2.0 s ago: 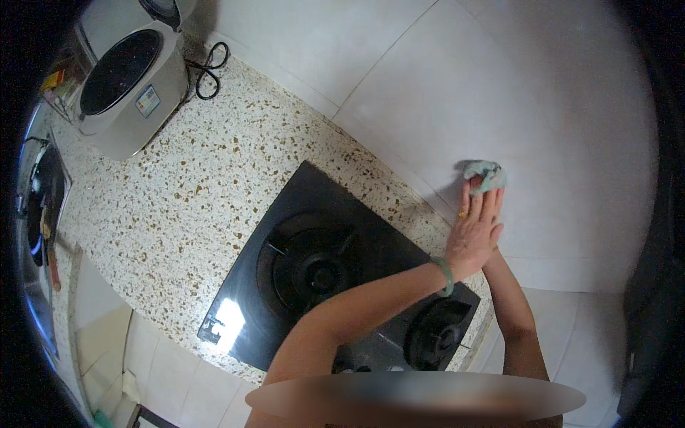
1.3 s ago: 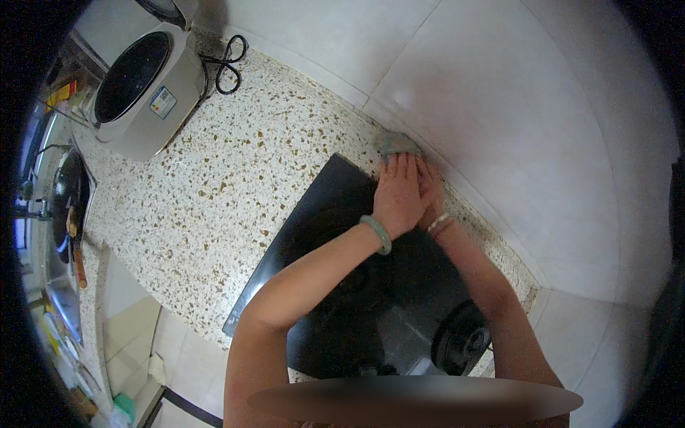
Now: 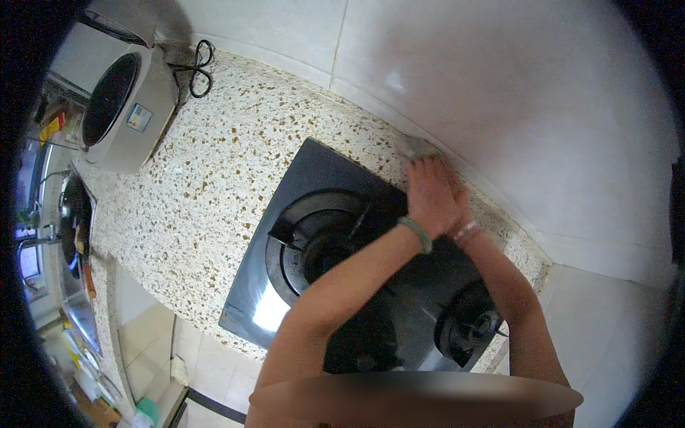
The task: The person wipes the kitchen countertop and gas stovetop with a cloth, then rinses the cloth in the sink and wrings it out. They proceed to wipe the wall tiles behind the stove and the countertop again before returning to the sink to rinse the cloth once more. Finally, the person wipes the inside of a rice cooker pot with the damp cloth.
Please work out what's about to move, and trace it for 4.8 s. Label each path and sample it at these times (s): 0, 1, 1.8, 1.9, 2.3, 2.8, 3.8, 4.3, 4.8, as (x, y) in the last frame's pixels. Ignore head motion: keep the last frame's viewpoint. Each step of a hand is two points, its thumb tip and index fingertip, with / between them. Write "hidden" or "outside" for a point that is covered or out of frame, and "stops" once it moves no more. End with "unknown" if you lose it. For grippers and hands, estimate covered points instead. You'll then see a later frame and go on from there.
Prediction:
light green cleaning cloth: (425, 153) (330, 119) (329, 120) (356, 132) (434, 187) (378, 143) (475, 208) (510, 233) (530, 252)
left hand: (456, 185)/(437, 160) (362, 146)/(346, 129) (362, 142)/(340, 132) (394, 163)/(362, 150) (460, 219)/(435, 195) (402, 162)/(378, 147) (505, 237)/(483, 215) (530, 263)/(513, 244) (540, 281)/(534, 265)
right hand: (427, 191)/(427, 172) (343, 162)/(336, 143) (348, 158)/(342, 152) (376, 175)/(368, 166) (441, 225)/(435, 203) (388, 178)/(382, 156) (488, 240)/(485, 219) (511, 262)/(513, 244) (516, 275)/(527, 265)

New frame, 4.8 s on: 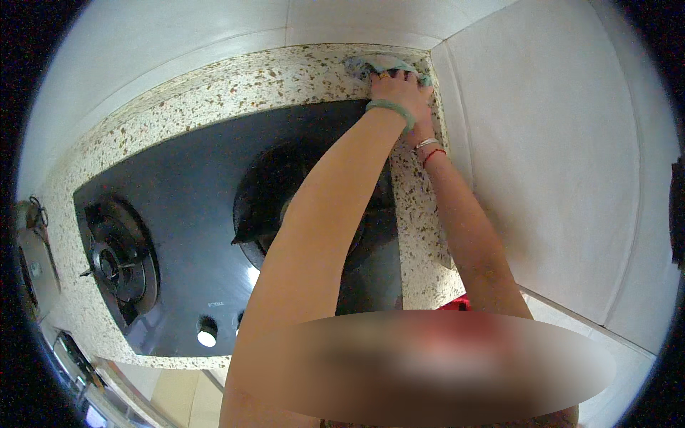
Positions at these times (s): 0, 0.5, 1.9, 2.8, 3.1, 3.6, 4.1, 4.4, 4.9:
light green cleaning cloth: (383, 66) (402, 117) (343, 321) (184, 346) (149, 346) (99, 305) (89, 285) (77, 275) (102, 341)
left hand: (427, 89)/(406, 76) (438, 157)/(421, 136) (333, 357)/(336, 339) (190, 370)/(187, 357) (154, 367)/(153, 355) (115, 326)/(110, 310) (105, 309)/(99, 293) (89, 294)/(84, 280) (115, 356)/(108, 346)
right hand: (394, 107)/(398, 84) (394, 177)/(401, 154) (300, 346)/(302, 331) (208, 373)/(199, 366) (173, 371)/(163, 363) (129, 338)/(121, 326) (120, 322)/(112, 307) (104, 307)/(97, 295) (122, 355)/(119, 354)

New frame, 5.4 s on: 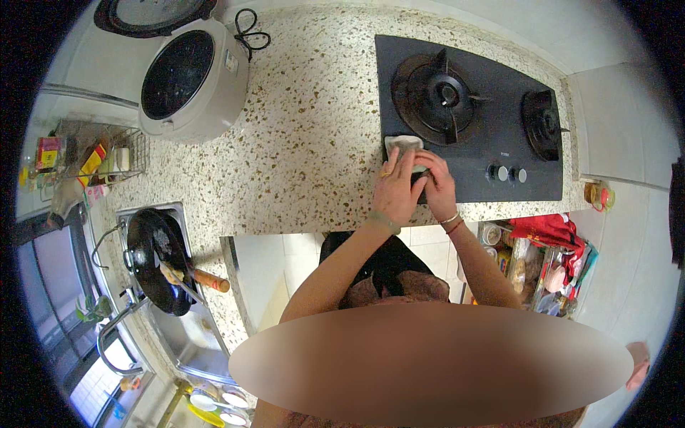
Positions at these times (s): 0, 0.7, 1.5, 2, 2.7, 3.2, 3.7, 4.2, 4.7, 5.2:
light green cleaning cloth: (405, 148) (311, 176) (207, 149) (164, 143) (270, 141) (281, 53) (326, 30) (343, 74) (302, 169) (279, 81)
left hand: (417, 179)/(410, 151) (303, 205)/(285, 179) (223, 177)/(205, 160) (188, 164)/(170, 149) (299, 162)/(285, 138) (316, 53)/(295, 43) (356, 32)/(341, 23) (364, 115)/(352, 91) (320, 218)/(301, 189) (305, 107)/(293, 87)
right hand: (425, 173)/(413, 162) (289, 193)/(280, 183) (223, 186)/(204, 164) (186, 169)/(169, 153) (299, 171)/(287, 146) (305, 76)/(294, 55) (347, 58)/(342, 38) (348, 129)/(348, 103) (319, 223)/(306, 198) (312, 117)/(298, 95)

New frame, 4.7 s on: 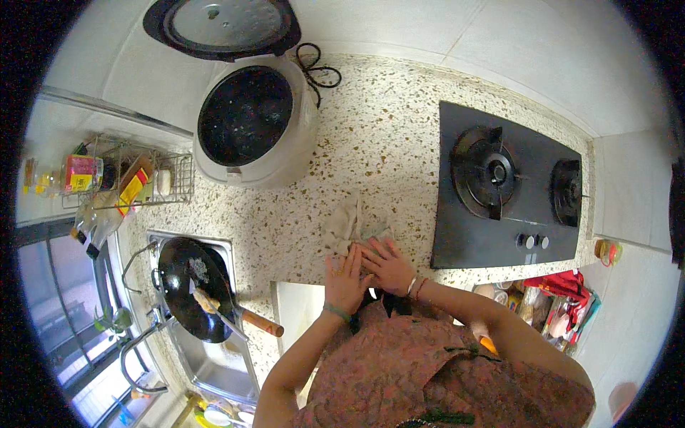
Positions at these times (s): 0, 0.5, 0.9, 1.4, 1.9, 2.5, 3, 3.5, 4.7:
light green cleaning cloth: (358, 226) (341, 133) (402, 128) (369, 230) (305, 333) (239, 368) (241, 340) (246, 333) (239, 337)
left hand: (372, 274)/(358, 247) (366, 166)/(356, 143) (411, 163)/(414, 142) (369, 266)/(371, 246) (301, 335)/(294, 326) (236, 376)/(233, 370) (242, 357)/(243, 357) (246, 343)/(252, 338) (236, 350)/(242, 341)
right hand: (369, 277)/(360, 254) (370, 174)/(359, 151) (423, 165)/(414, 153) (381, 264)/(373, 253) (307, 328)/(296, 331) (224, 360)/(220, 356) (229, 328)/(230, 321) (244, 334)/(239, 329) (239, 333)/(236, 331)

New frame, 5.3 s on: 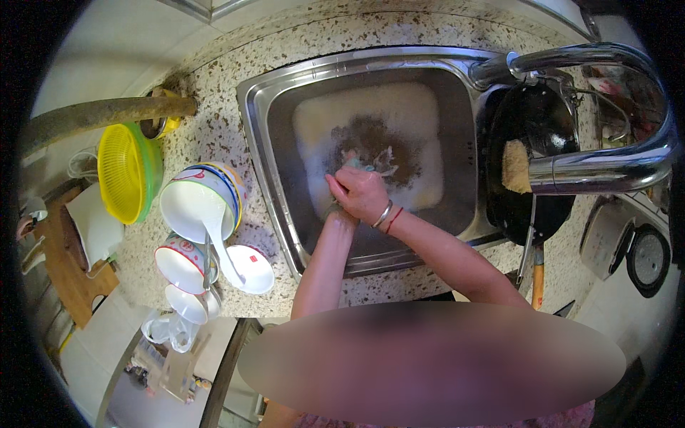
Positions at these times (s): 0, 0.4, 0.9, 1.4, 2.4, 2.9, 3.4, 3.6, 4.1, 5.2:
light green cleaning cloth: (366, 166) (360, 154) (347, 175) (349, 182) (363, 177) (355, 181) (357, 175) (359, 178) (365, 186) (372, 181)
round metal sink stopper: hidden hidden hidden hidden hidden (373, 143) (380, 148) (390, 154) (413, 176) (515, 165)
left hand: (332, 168)/(347, 166) (336, 158)/(339, 158) (342, 146)/(360, 163) (339, 163)/(350, 159) (363, 169)/(358, 169) (349, 174)/(352, 175) (348, 180)/(353, 175) (347, 185)/(351, 183) (363, 188)/(365, 173) (491, 154)/(491, 152)
right hand: (328, 181)/(339, 186) (387, 150)/(391, 144) (323, 223)/(336, 212) (349, 158)/(354, 162) (373, 156)/(375, 149) (372, 150)/(376, 148) (380, 147)/(385, 148) (392, 149)/(393, 154) (413, 166)/(414, 170) (530, 176)/(520, 174)

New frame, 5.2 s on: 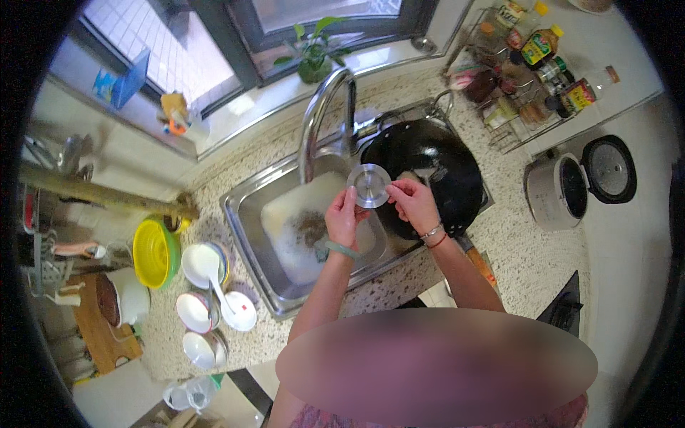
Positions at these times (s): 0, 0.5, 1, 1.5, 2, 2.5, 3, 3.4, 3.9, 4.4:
light green cleaning cloth: (322, 250) (322, 250) (322, 250) (322, 250) (322, 250) (322, 250) (326, 251) (317, 250) (312, 245) (316, 234)
round metal sink stopper: (369, 185) (433, 65) (427, 52) (424, 46) (426, 42) (426, 42) hidden hidden hidden hidden
left hand: (351, 188)/(358, 187) (411, 65)/(413, 61) (418, 58)/(411, 53) (426, 55)/(420, 50) (424, 68)/(421, 62) (337, 216)/(341, 210) (311, 264)/(313, 262) (311, 249)/(322, 249) (303, 233)/(319, 238) (333, 233)/(339, 240)
right hand: (388, 186)/(388, 190) (448, 73)/(448, 85) (436, 60)/(435, 67) (432, 53)/(430, 58) (441, 45)/(438, 49) (342, 214)/(341, 220) (338, 243)/(335, 238) (325, 256)/(325, 246) (315, 231)/(312, 224) (309, 225)/(298, 210)

